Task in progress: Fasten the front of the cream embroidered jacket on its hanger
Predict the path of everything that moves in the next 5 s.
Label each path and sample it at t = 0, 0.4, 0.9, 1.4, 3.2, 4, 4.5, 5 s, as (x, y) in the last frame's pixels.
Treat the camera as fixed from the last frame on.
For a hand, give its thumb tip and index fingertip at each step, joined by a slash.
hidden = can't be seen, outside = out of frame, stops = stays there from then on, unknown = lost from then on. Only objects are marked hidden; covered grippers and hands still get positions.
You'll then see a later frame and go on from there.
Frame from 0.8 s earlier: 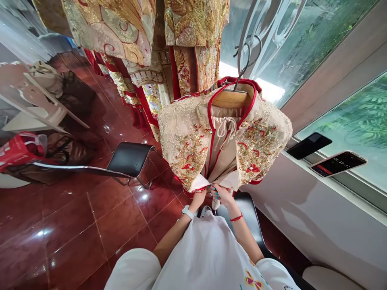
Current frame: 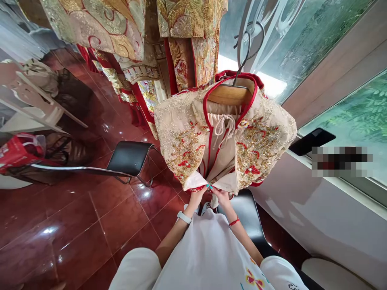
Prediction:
left hand: (209, 184)/(209, 184) (210, 184)/(209, 183) (211, 184)/(211, 186) (208, 176)/(208, 178) (212, 191)/(210, 189) (211, 190)/(208, 187) (214, 192)/(208, 191) (218, 190)/(213, 183)
right hand: (210, 186)/(208, 186) (211, 188)/(210, 186) (210, 186)/(210, 186) (219, 194)/(219, 198) (214, 194)/(213, 196) (212, 192)/(213, 194) (213, 190)/(216, 191) (214, 188)/(216, 193)

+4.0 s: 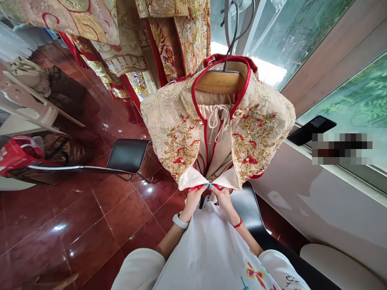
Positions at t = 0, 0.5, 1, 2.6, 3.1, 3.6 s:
left hand: (208, 184)/(205, 181) (211, 186)/(205, 185) (215, 184)/(210, 177) (210, 185)/(209, 189) stops
right hand: (209, 186)/(210, 188) (210, 184)/(213, 185) (211, 182)/(213, 187) (209, 183)/(214, 188) (216, 186)/(217, 193) (208, 183)/(210, 182)

